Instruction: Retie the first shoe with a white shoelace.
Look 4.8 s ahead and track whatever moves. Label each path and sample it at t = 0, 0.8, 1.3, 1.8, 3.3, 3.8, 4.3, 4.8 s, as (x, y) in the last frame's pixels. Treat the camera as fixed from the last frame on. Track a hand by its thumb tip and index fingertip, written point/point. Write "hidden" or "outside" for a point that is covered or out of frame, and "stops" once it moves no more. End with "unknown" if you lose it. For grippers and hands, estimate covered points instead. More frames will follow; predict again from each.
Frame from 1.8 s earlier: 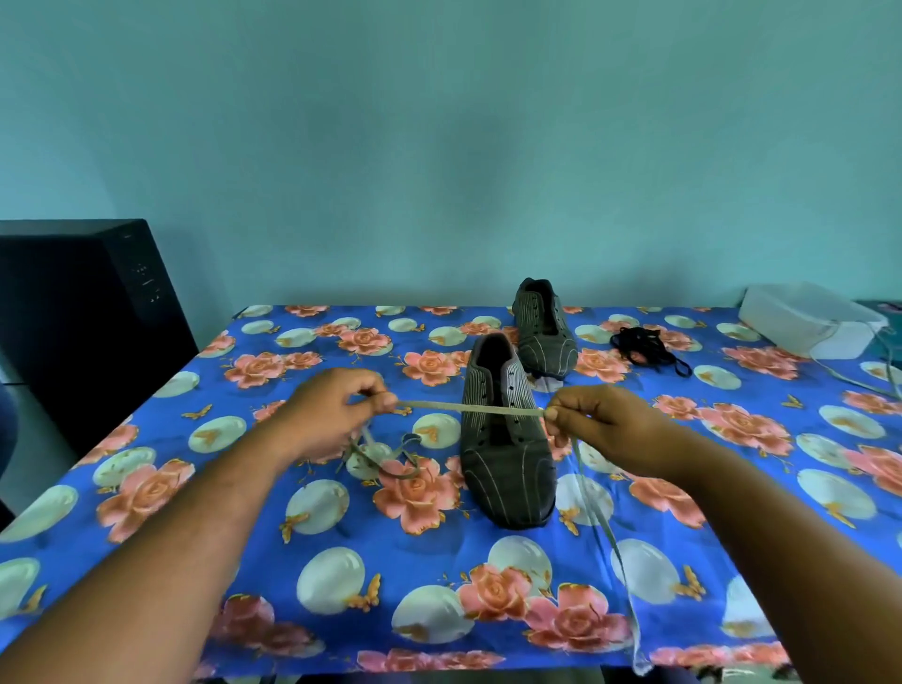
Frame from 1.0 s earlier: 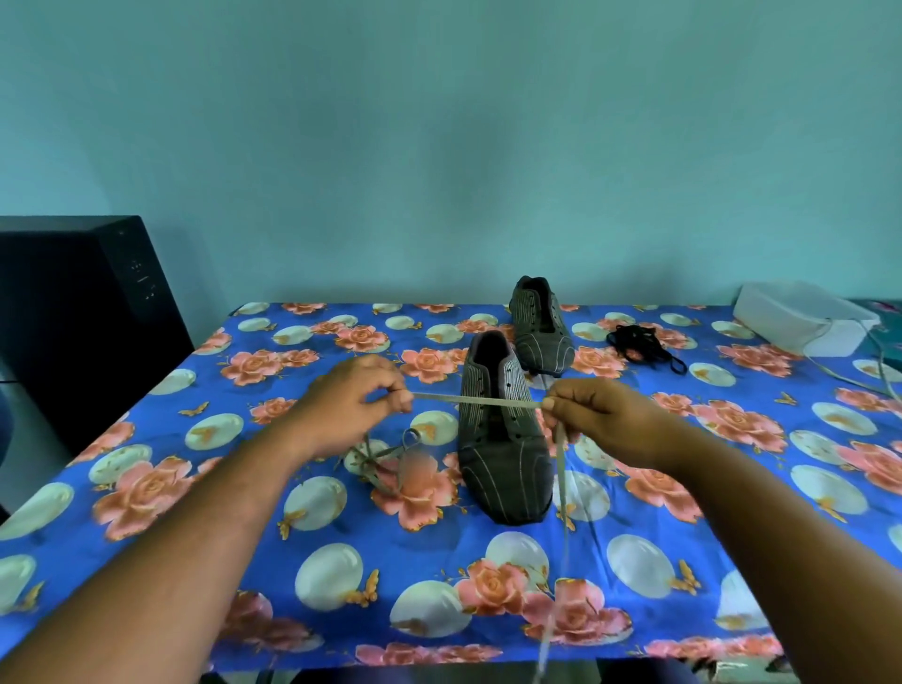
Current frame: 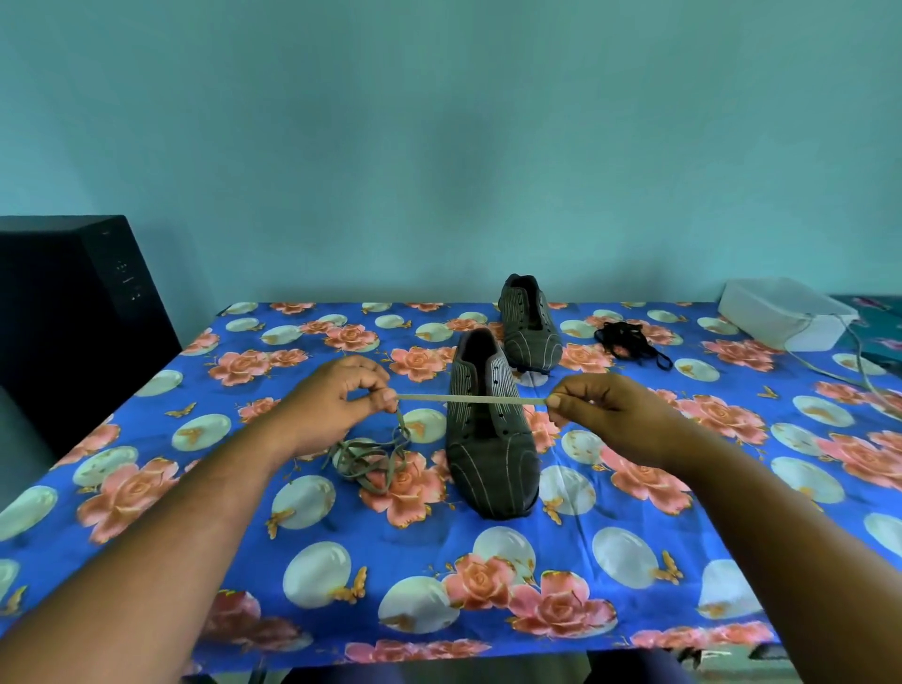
white shoelace: (451, 399) (462, 400) (447, 387) (470, 451) (464, 485) (467, 485) (469, 484) (478, 481)
left hand: (394, 394)/(395, 412) (448, 407)/(445, 421) (404, 399)/(407, 408) (444, 437)/(420, 455) (494, 429)/(499, 436) (493, 434)/(500, 443) (496, 433)/(496, 437) (472, 412)/(473, 424)
right hand: (551, 399)/(556, 424) (519, 375)/(523, 398) (686, 302)/(668, 321) (526, 389)/(532, 406) (511, 426)/(507, 425) (521, 437)/(513, 431) (512, 434)/(508, 430) (492, 430)/(483, 418)

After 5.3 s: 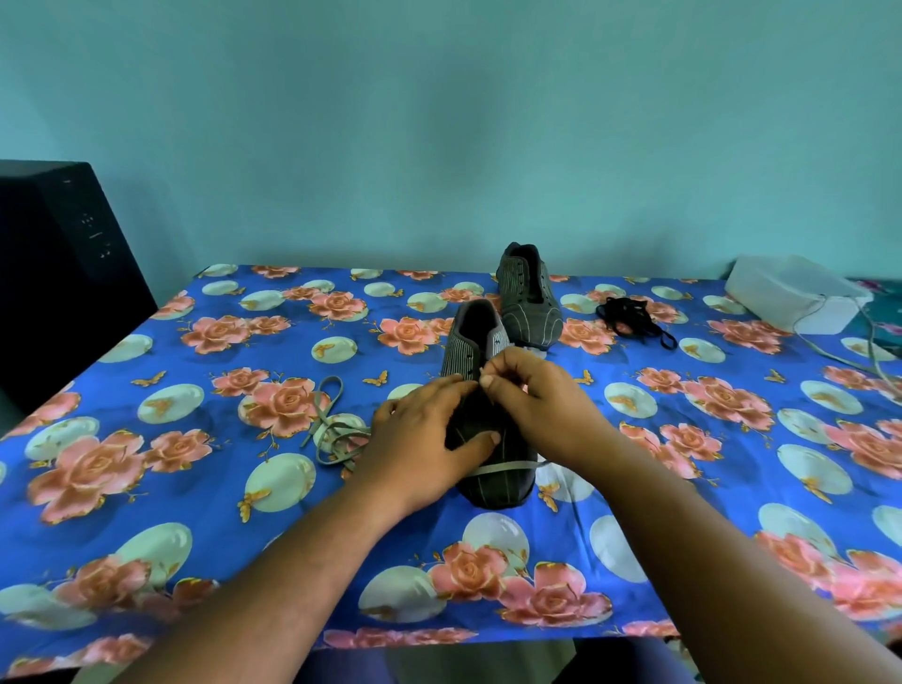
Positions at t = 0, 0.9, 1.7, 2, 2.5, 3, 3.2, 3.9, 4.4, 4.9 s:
white shoelace: (493, 467) (538, 378) (506, 425) (506, 427) (503, 421) (497, 410) (474, 425) (349, 422) (345, 436) (356, 450)
dark grey shoe with white stitching: (485, 409) (497, 404) (503, 410) (503, 409) (499, 409) (489, 415) (460, 401) (460, 401) (460, 401) (461, 373)
left hand: (495, 429)/(481, 381) (537, 428)/(481, 405) (540, 443)/(483, 410) (540, 442)/(484, 413) (538, 445)/(484, 411) (509, 420)/(473, 373) (374, 411)/(381, 412) (315, 414)/(314, 416) (300, 371)/(290, 377) (305, 349)/(321, 357)
right hand: (486, 377)/(486, 387) (586, 339)/(595, 376) (518, 414)/(517, 388) (514, 394)/(516, 361) (631, 344)/(629, 351) (581, 375)/(589, 364) (501, 377)/(504, 370) (352, 410)/(345, 381) (324, 382)/(333, 398) (411, 454)/(433, 424)

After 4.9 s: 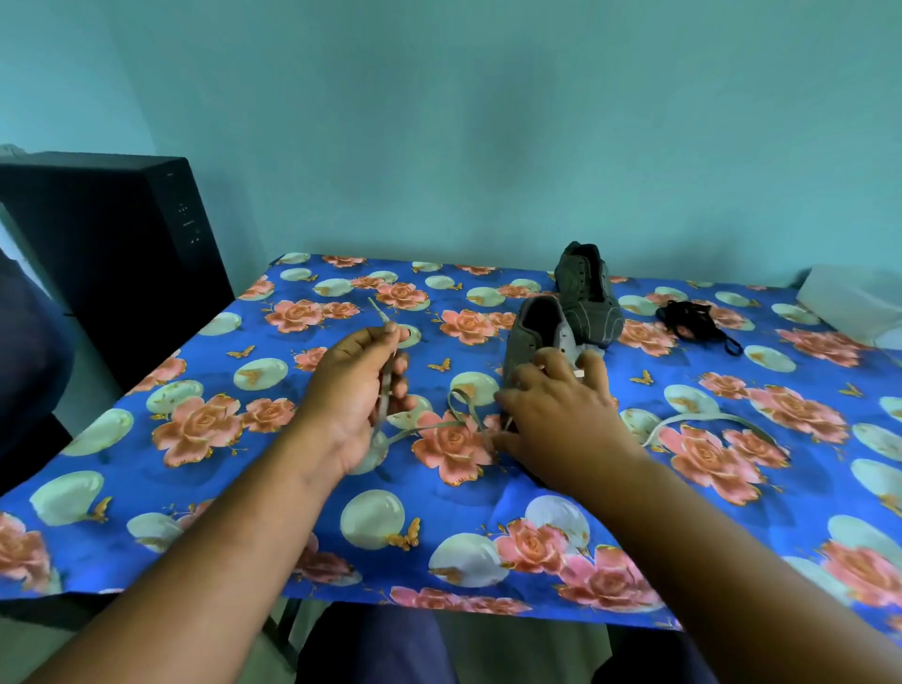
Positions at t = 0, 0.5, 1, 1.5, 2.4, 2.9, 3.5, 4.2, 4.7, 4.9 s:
white shoelace: (437, 424) (563, 378) (563, 493) (564, 494) (579, 494) (507, 409) (554, 439) (564, 404) (553, 441) (554, 441)
dark grey shoe with white stitching: (543, 360) (552, 400) (548, 396) (548, 396) (545, 396) (545, 397) (547, 398) (556, 399) (548, 398) (548, 397)
left hand: (396, 330)/(410, 338) (481, 392)/(485, 394) (513, 394)/(512, 393) (530, 393)/(525, 393) (521, 478)/(503, 462) (497, 471)/(510, 446) (532, 413)/(511, 376) (581, 453)/(538, 385) (580, 453)/(499, 355) (576, 450)/(497, 358)
right hand: (483, 434)/(502, 410) (562, 419)/(601, 454) (544, 394)/(543, 395) (541, 395)/(535, 398) (544, 393)/(547, 397) (546, 390)/(548, 394) (545, 384)/(548, 386) (701, 330)/(703, 327) (547, 398)/(541, 382) (547, 397)/(546, 393)

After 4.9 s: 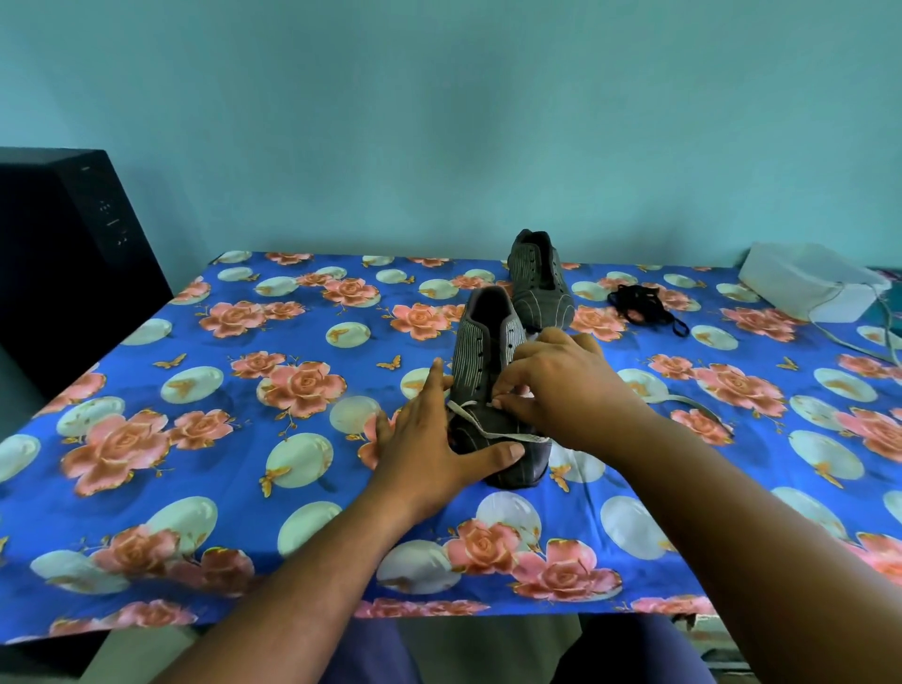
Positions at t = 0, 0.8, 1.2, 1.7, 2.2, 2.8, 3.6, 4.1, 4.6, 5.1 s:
white shoelace: (500, 434) (506, 434) (512, 436) (511, 427) (509, 414) (501, 397) (512, 367) (499, 393) (499, 393) (512, 388)
left hand: (518, 444)/(439, 353) (520, 444)/(458, 369) (521, 447)/(466, 373) (520, 448)/(467, 374) (520, 447)/(463, 370) (522, 448)/(475, 371) (521, 371)/(498, 358) (468, 321)/(478, 345) (491, 257)/(500, 282) (506, 83)/(536, 103)
right hand: (490, 390)/(490, 385) (528, 363)/(517, 354) (503, 379)/(494, 360) (513, 325)/(516, 330) (508, 337)/(498, 296) (528, 291)/(522, 293) (533, 362)/(528, 381) (515, 375)/(510, 355) (564, 315)/(549, 304) (616, 89)/(586, 69)

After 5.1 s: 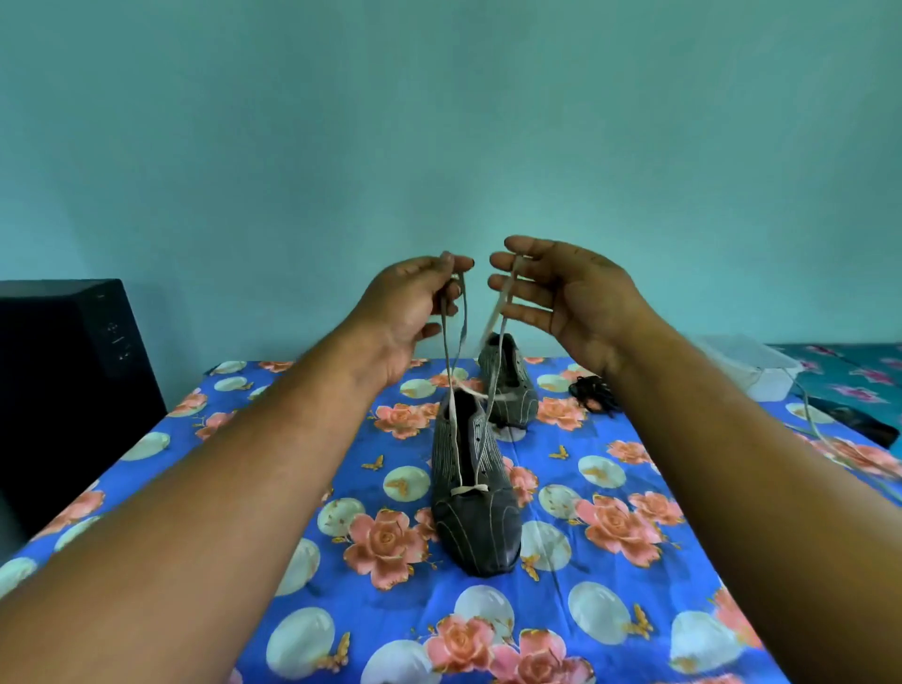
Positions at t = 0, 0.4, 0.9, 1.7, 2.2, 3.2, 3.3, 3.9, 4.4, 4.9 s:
white shoelace: (469, 488) (469, 485) (469, 483) (466, 454) (465, 448) (468, 486) (468, 486) (468, 487) (459, 491) (463, 493)
left hand: (453, 258)/(474, 271) (443, 160)/(468, 166) (434, 160)/(455, 159) (424, 14)/(452, 27) outside (428, 404)/(429, 387) (437, 436)/(438, 417) (435, 482)/(440, 476) (459, 505)/(456, 470) (466, 518)/(460, 475)
right hand: (530, 260)/(508, 247) (498, 178)/(484, 180) (490, 166)/(482, 180) (482, 23)/(457, 55) outside (468, 375)/(473, 364) (456, 419)/(475, 415) (498, 464)/(499, 466) (464, 492)/(465, 483) (474, 492)/(480, 498)

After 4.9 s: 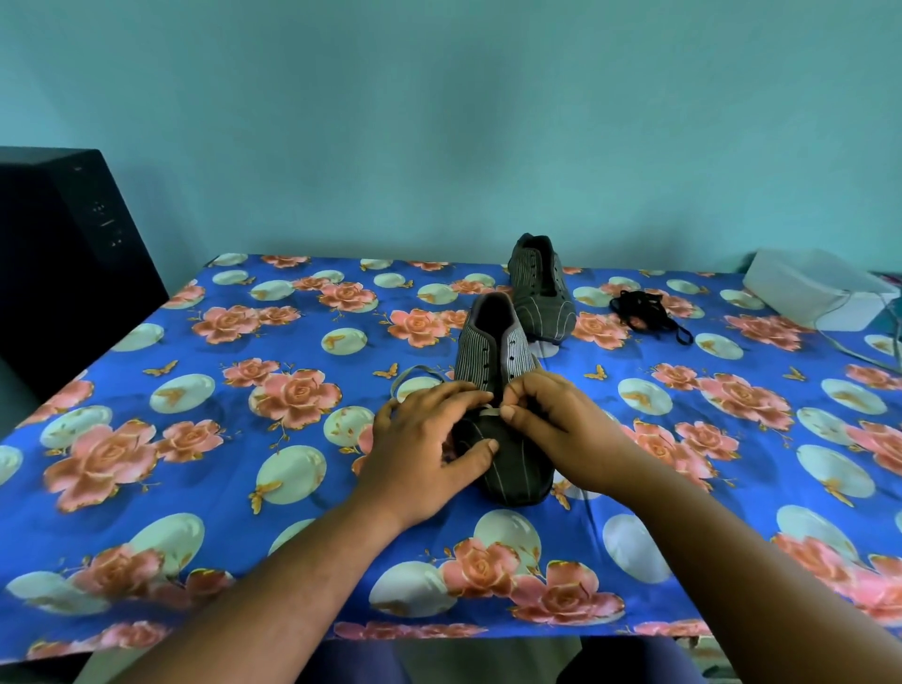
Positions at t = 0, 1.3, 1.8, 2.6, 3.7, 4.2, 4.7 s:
white shoelace: (490, 412) (510, 413) (501, 411) (499, 408) (495, 405) (493, 404) (498, 410)
left hand: (494, 439)/(488, 391) (496, 441)/(495, 395) (495, 439)/(476, 394) (449, 391)/(439, 412) (464, 382)/(460, 408) (488, 403)/(486, 393) (491, 396)/(474, 364)
right hand: (504, 411)/(511, 419) (533, 349)/(527, 368) (560, 350)/(564, 367) (557, 389)/(569, 413) (549, 371)/(550, 394) (495, 405)/(498, 404) (507, 398)/(517, 367)

